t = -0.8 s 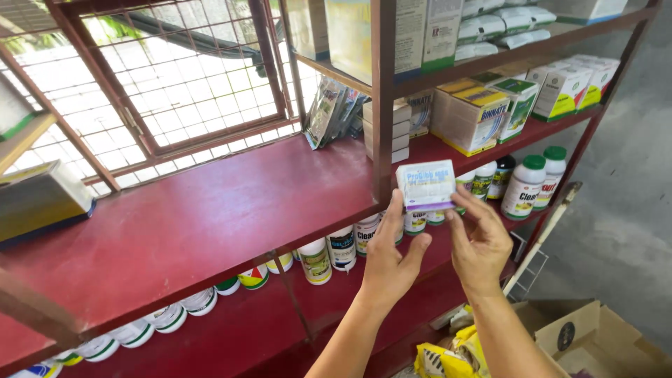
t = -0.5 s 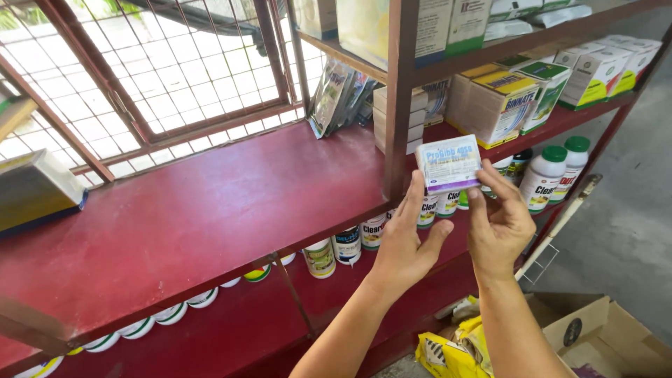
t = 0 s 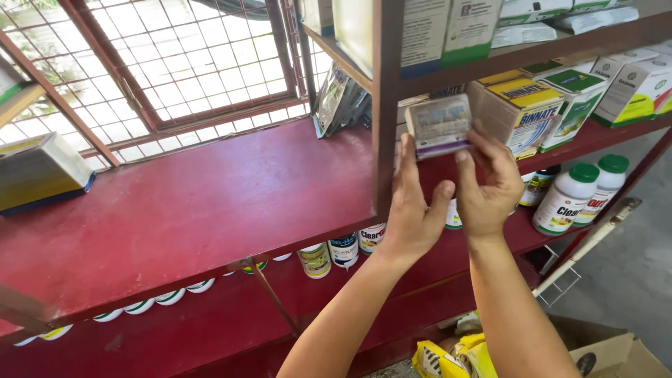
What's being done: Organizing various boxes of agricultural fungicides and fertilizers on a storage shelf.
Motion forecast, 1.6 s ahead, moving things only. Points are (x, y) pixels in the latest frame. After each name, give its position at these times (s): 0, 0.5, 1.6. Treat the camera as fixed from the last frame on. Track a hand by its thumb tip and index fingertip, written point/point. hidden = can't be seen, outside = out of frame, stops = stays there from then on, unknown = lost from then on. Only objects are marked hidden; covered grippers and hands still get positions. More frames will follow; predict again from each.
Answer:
small white box with purple stripe: (440, 126) (435, 107) (424, 103)
left hand: (454, 186)/(409, 140) (446, 113)/(414, 87) (435, 139)/(406, 110)
right hand: (462, 152)/(472, 134) (448, 99)/(455, 88) (432, 122)/(444, 101)

